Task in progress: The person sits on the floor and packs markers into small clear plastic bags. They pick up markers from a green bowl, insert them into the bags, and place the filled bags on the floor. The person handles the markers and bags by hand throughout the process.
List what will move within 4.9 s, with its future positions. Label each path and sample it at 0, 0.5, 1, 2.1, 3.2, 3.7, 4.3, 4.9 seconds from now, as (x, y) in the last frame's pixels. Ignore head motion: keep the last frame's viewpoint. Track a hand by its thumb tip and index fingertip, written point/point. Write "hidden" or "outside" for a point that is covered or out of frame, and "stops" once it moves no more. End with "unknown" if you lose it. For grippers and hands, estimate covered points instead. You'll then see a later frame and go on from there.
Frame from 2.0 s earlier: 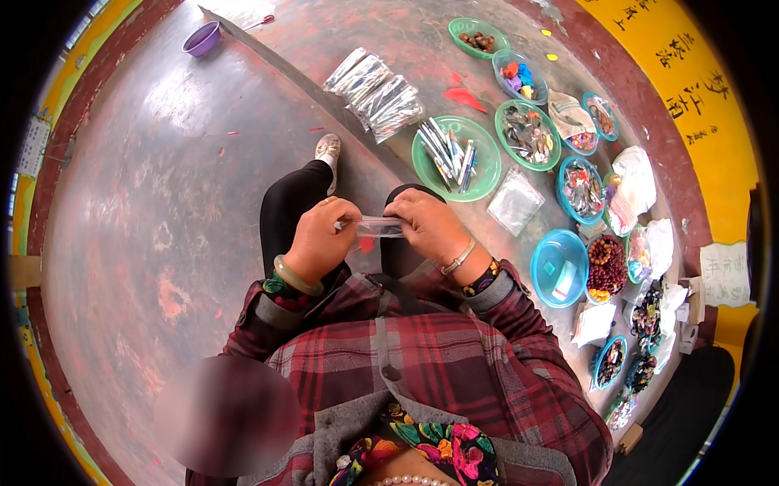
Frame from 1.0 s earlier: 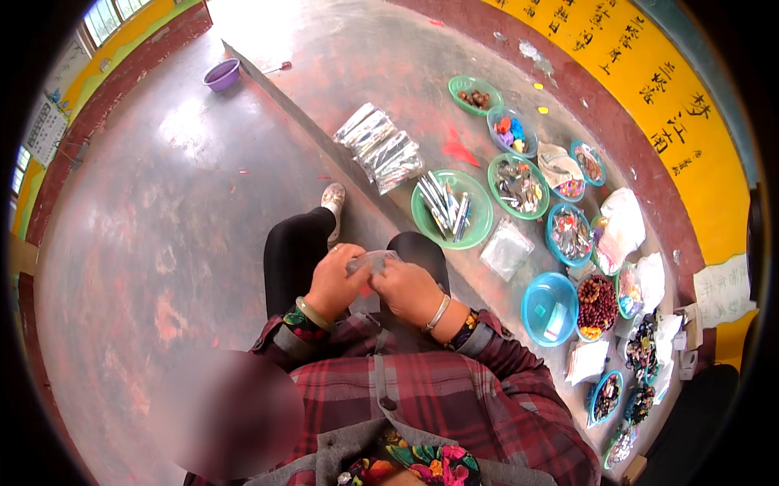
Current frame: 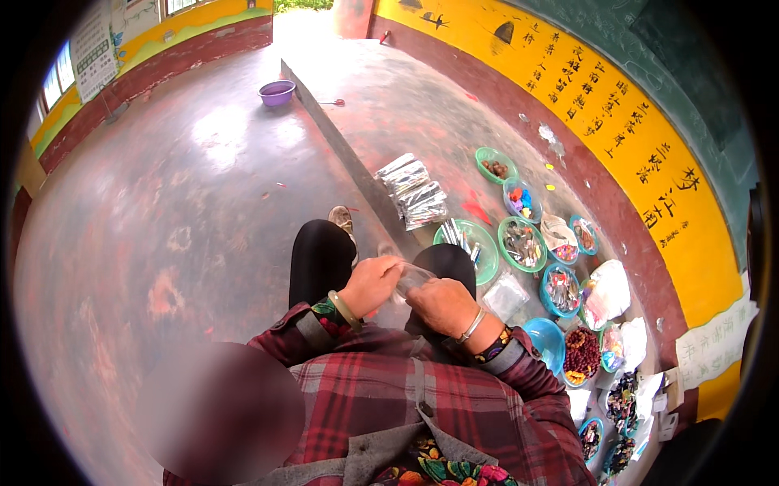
clear plastic zip bag: (408, 282) (383, 279) (391, 235) (398, 239) (410, 239) (416, 235) (418, 252) (425, 270)
pale grey marker: hidden hidden hidden hidden (485, 247) (434, 323) (474, 267) (434, 263)
left hand: (398, 268)/(405, 266) (375, 261)/(380, 260) (377, 222)/(380, 224) (384, 230)/(386, 232) (397, 229)/(400, 231) (400, 224)/(406, 226) (404, 240)/(409, 244) (422, 257)/(425, 259)
right hand: (419, 306)/(422, 303) (387, 304)/(385, 300) (485, 252)/(483, 250) (454, 258)/(458, 256) (500, 237)/(491, 234) (442, 335)/(430, 329) (490, 276)/(490, 268) (435, 269)/(434, 256)

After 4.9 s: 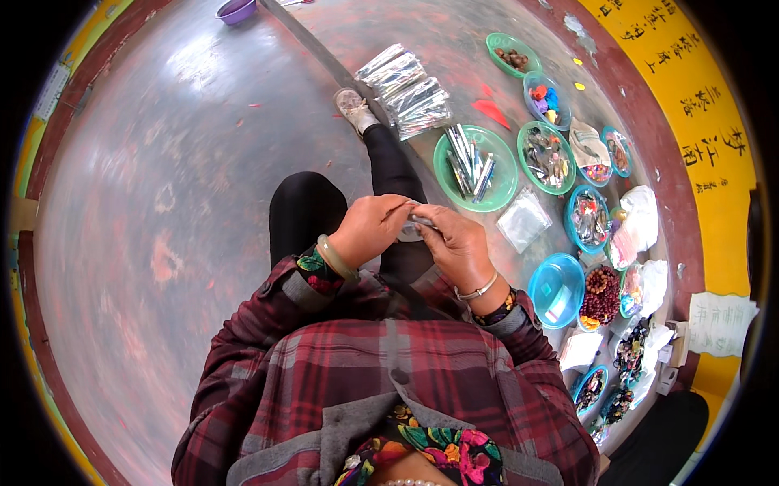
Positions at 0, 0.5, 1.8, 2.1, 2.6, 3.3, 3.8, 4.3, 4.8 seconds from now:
clear plastic zip bag: (410, 227) (410, 211) (396, 221) (390, 225) (390, 229) (356, 212) (351, 217) (357, 235) (362, 221)
large green bowl of markers: (475, 168) (475, 168) (475, 168) (475, 168) (475, 168) (478, 176) (506, 214) (509, 216) (512, 220)
left hand: (405, 207)/(412, 205) (396, 224)/(404, 186) (396, 223)/(399, 214) (394, 221)/(394, 212) (373, 214)/(376, 218) (338, 199)/(343, 203) (327, 193)/(334, 195) (330, 215)/(339, 213) (342, 209)/(348, 207)
right hand: (422, 228)/(421, 211) (437, 218)/(434, 205) (420, 205)/(421, 195) (424, 213)/(418, 207) (447, 205)/(448, 186) (492, 212)/(488, 214) (512, 250)/(504, 252) (516, 255)/(506, 256) (480, 224)/(478, 219)

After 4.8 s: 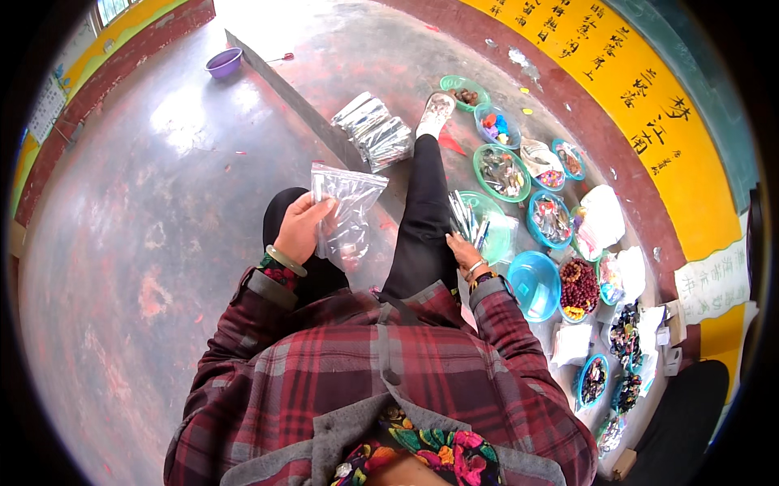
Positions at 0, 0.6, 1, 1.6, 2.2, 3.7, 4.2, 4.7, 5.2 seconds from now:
clear plastic zip bag: (346, 213) (360, 224) (369, 218) (412, 205) (350, 197) (367, 196) (357, 197) (358, 197) (364, 199)
black marker: hidden hidden hidden hidden hidden (481, 200) (406, 279) (411, 273) (439, 151)
left hand: (329, 202)/(334, 202) (345, 211)/(349, 213) (354, 210)/(359, 210) (394, 204)/(403, 200) (328, 181)/(337, 184) (349, 194)/(359, 193) (339, 194)/(348, 192) (343, 196)/(352, 193) (350, 200)/(358, 195)
right hand: (448, 233)/(446, 233) (472, 257)/(469, 260) (478, 263)/(471, 266) (427, 205)/(427, 198) (383, 228)/(382, 225) (498, 196)/(496, 190) (410, 273)/(393, 267) (425, 271)/(410, 261) (442, 150)/(475, 109)

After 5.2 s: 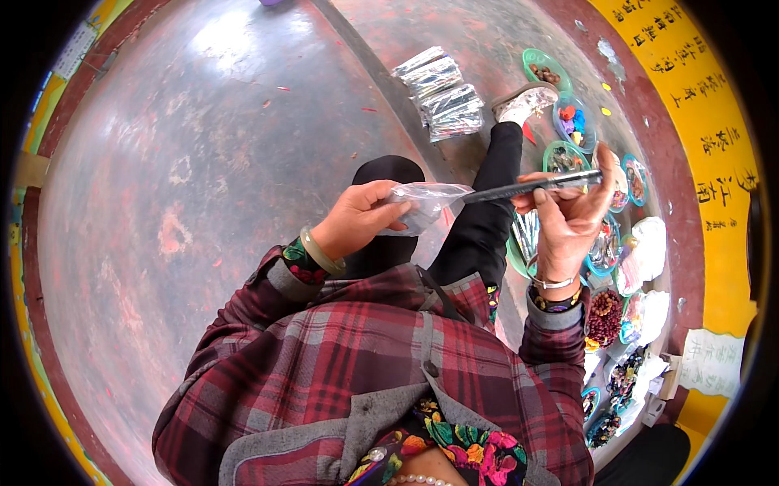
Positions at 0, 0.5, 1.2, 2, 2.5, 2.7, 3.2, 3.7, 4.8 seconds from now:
clear plastic zip bag: (421, 207) (420, 211) (414, 217) (409, 220) (424, 215) (420, 213) (430, 217) (429, 217) (423, 224)
black marker: (532, 186) (483, 175) (423, 183) (393, 200) hidden hidden hidden hidden hidden
left hand: (404, 205)/(415, 199) (408, 209)/(421, 200) (403, 207)/(413, 198) (395, 213)/(400, 197) (396, 205)/(400, 193) (401, 214)/(407, 202) (413, 220)/(421, 212) (412, 218)/(420, 212) (406, 230)/(416, 210)
right hand: (538, 189)/(590, 146) (489, 178)/(511, 133) (431, 187)/(433, 174) (417, 201)/(418, 197) (478, 197)/(481, 189) (542, 203)/(540, 203) (515, 215)/(514, 223) (523, 228)/(520, 224) (521, 188)/(509, 173)

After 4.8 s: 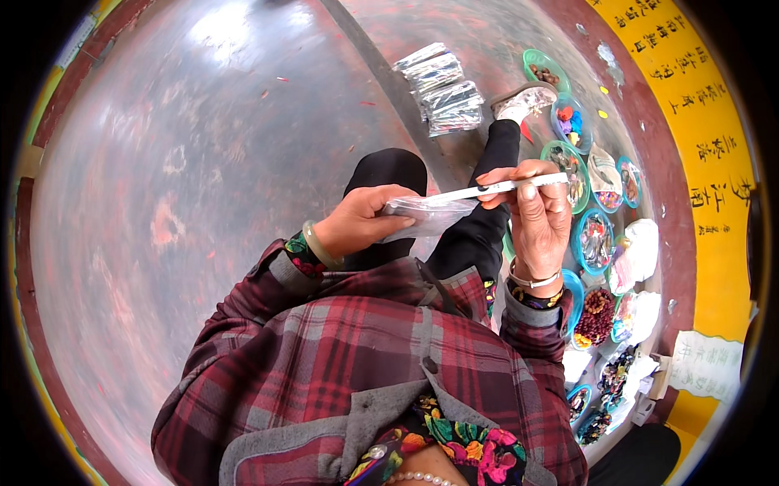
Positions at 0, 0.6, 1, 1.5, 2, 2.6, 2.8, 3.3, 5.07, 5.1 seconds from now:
clear plastic zip bag: (427, 216) (427, 217) (424, 215) (422, 216) (410, 216) (419, 217) (419, 210) (418, 208) (421, 213) (423, 213)
white marker: (497, 188) (476, 190) (444, 190) (423, 191) (407, 195) hidden hidden hidden hidden hidden
left hand: (410, 221)/(420, 202) (410, 223)/(422, 204) (410, 219)/(421, 199) (409, 213)/(417, 195) (409, 214)/(417, 195) (403, 208)/(412, 195) stops
right hand: (528, 183)/(517, 167) (491, 185)/(485, 174) (444, 199)/(449, 178) (449, 187)/(452, 168) (427, 201)/(419, 188) (446, 207)/(452, 199) (454, 202)/(459, 200) (522, 206)/(527, 202) (469, 258)/(474, 255) (471, 256)/(476, 253)

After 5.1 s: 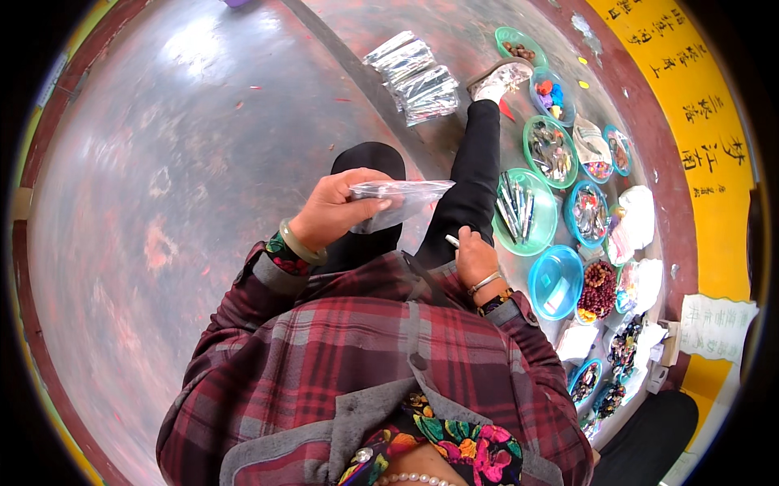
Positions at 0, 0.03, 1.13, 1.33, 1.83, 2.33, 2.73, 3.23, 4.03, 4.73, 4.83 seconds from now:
white marker: (458, 244) (458, 244) (461, 174) (453, 176) (445, 180) (444, 180) (422, 182) (400, 187) hidden hidden hidden
left hand: (380, 203)/(391, 185) (381, 203)/(392, 185) (392, 208)/(404, 187) (392, 208)/(403, 185) (396, 213)/(409, 184) (396, 212)/(410, 187) (392, 207)/(405, 183) (388, 202)/(399, 175) (381, 208)/(387, 170) (379, 208)/(387, 189) (380, 208)/(388, 190)
right hand: (460, 244)/(464, 241) (462, 242)/(466, 239) (500, 170)/(493, 149) (498, 172)/(495, 152) (481, 182)/(474, 156) (471, 169)/(469, 145) (434, 180)/(442, 155) (411, 190)/(413, 175) (416, 201)/(420, 193) (519, 200)/(518, 199) (513, 193)/(515, 188)

